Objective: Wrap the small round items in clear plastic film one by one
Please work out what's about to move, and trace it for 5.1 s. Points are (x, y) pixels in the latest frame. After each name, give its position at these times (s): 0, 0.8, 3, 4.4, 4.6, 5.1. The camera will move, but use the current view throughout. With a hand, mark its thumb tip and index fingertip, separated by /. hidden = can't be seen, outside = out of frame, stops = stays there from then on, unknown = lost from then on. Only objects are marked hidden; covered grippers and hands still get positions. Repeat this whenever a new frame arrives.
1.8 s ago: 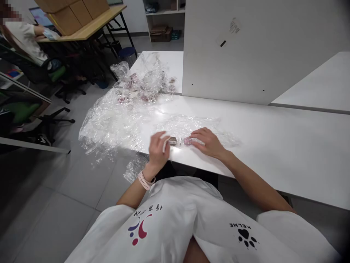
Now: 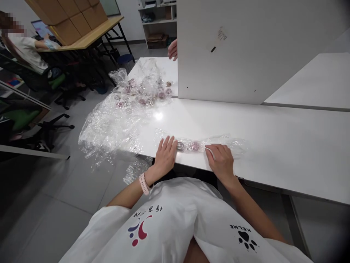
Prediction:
clear plastic film sheet: (196, 146) (203, 154) hidden hidden hidden hidden
pink round item: (194, 147) (207, 156) hidden hidden hidden hidden
dark gold round item: (181, 147) (199, 155) hidden hidden hidden hidden
clear plastic film sheet: hidden hidden hidden (212, 149) (212, 153) (208, 142)
left hand: (171, 150)/(177, 140) (204, 151)/(199, 154) (168, 103)/(162, 93) (181, 149)/(179, 152) (171, 136)/(169, 140) (174, 129)/(166, 118)
right hand: (207, 149)/(205, 145) (208, 154)/(202, 140) (258, 107)/(264, 99) (244, 140)/(244, 141) (256, 146)/(260, 146) (251, 140)/(259, 131)

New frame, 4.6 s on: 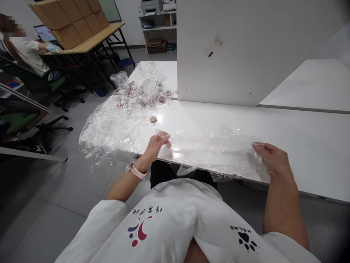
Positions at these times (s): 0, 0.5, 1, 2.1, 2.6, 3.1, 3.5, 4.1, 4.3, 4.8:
clear plastic film sheet: (211, 152) (207, 142) (207, 142) (207, 142) (207, 142) (207, 142) (207, 142) (210, 136) (211, 136) (205, 144)
gold round item: (153, 119) (153, 119) (149, 115) hidden hidden hidden (199, 145) (199, 145) (195, 140) (192, 145)
left hand: (171, 136)/(169, 139) (174, 129)/(166, 118) (158, 120)/(158, 117) (164, 99)/(162, 92) (155, 95)/(153, 88) (209, 157)/(213, 141) (176, 170)/(187, 156) (183, 130)/(180, 135) (183, 130)/(182, 122) (186, 139)/(186, 140)
right hand: (253, 145)/(256, 145) (247, 140)/(255, 131) (201, 143)/(199, 136) (201, 142)/(199, 135) (201, 142)/(199, 135) (203, 132)/(199, 126) (216, 168)/(214, 149) (218, 131)/(218, 129) (198, 150)/(197, 137) (199, 141)/(199, 141)

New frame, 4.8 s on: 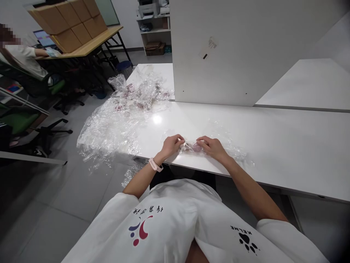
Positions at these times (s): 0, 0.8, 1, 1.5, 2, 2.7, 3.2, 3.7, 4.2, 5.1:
clear plastic film sheet: (202, 145) (197, 143) (198, 142) (202, 164) (250, 126) (262, 111) (271, 99) hidden hidden hidden
gold round item: (188, 146) (184, 137) (185, 135) (199, 161) hidden hidden hidden hidden hidden hidden
pink round item: (197, 148) (190, 138) (192, 138) (203, 169) hidden hidden hidden hidden hidden hidden
clear plastic film sheet: hidden hidden hidden hidden hidden (125, 77) (194, 138) (219, 139) (207, 138) (206, 137)
pink round item: hidden hidden hidden hidden (157, 107) (157, 107) (157, 107) (157, 107) (157, 107) (148, 103)
left hand: (184, 140)/(183, 141) (182, 136)/(185, 133) (182, 136)/(187, 132) (202, 159)/(198, 162) (184, 133)/(184, 130) (143, 94)/(143, 89) (198, 160)/(203, 164) (186, 156)/(184, 157) (185, 125)/(186, 127) unknown
right hand: (197, 142)/(197, 142) (200, 152)/(197, 147) (213, 154)/(214, 150) (212, 157)/(200, 147) (244, 127)/(254, 122) unknown

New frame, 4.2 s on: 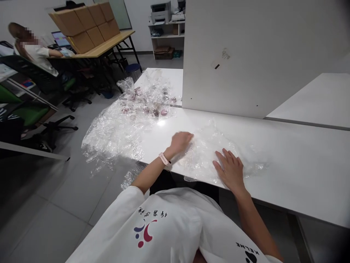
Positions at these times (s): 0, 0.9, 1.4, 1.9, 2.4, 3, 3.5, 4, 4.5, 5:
clear plastic film sheet: (216, 152) (215, 151) (215, 151) (215, 151) (215, 151) (215, 151) (215, 151) (215, 151) (219, 163) (219, 152)
pink round item: (164, 113) (155, 109) (149, 106) hidden hidden (146, 111) (162, 125) (179, 141) (199, 159) (200, 158)
dark brown round item: hidden hidden (161, 111) hidden hidden (143, 103) (163, 104) (211, 163) (213, 161) (212, 158)

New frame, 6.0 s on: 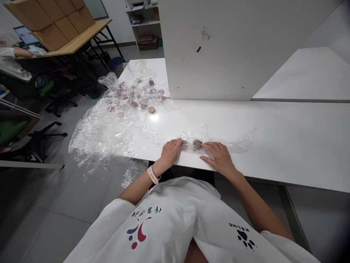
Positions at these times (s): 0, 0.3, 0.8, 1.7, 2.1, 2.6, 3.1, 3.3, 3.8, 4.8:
clear plastic film sheet: (201, 143) (198, 137) (197, 134) (241, 130) hidden hidden hidden hidden hidden hidden
pink round item: (185, 145) (187, 136) (186, 131) (236, 134) hidden hidden hidden hidden hidden hidden
dark brown round item: (197, 144) (199, 136) (195, 132) (244, 130) hidden hidden hidden hidden hidden hidden
clear plastic film sheet: hidden hidden hidden hidden hidden hidden (160, 105) (179, 134) (215, 143) (208, 141)
left hand: (177, 147)/(183, 143) (182, 131)/(180, 131) (181, 132)/(184, 125) (187, 150)/(189, 145) (171, 151)/(174, 146) (159, 125)/(161, 122) (191, 132)/(202, 123) (215, 167)/(225, 166) (188, 150)/(193, 149) (155, 117)/(157, 114)
right hand: (202, 155)/(201, 146) (206, 136)/(206, 137) (206, 140)/(207, 134) (239, 130)/(243, 127) unknown

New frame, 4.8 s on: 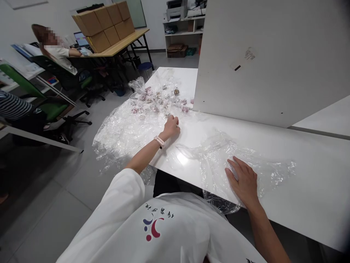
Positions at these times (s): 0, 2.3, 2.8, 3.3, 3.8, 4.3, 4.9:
clear plastic film sheet: (235, 167) (235, 167) (235, 167) (235, 167) (235, 167) (231, 169) (231, 156)
gold round item: (171, 118) hidden hidden hidden hidden (216, 172) (214, 163)
silvery round item: hidden hidden hidden hidden hidden (227, 173) (220, 165)
left hand: (175, 126)/(177, 123) (168, 118)/(168, 117) (173, 117)/(172, 114) unknown
right hand: (228, 170)/(228, 161) (229, 169)/(228, 161) (230, 169)/(228, 161) (228, 169)/(226, 159) (236, 158)/(235, 149) (229, 200)/(220, 193) (222, 158)/(222, 149)

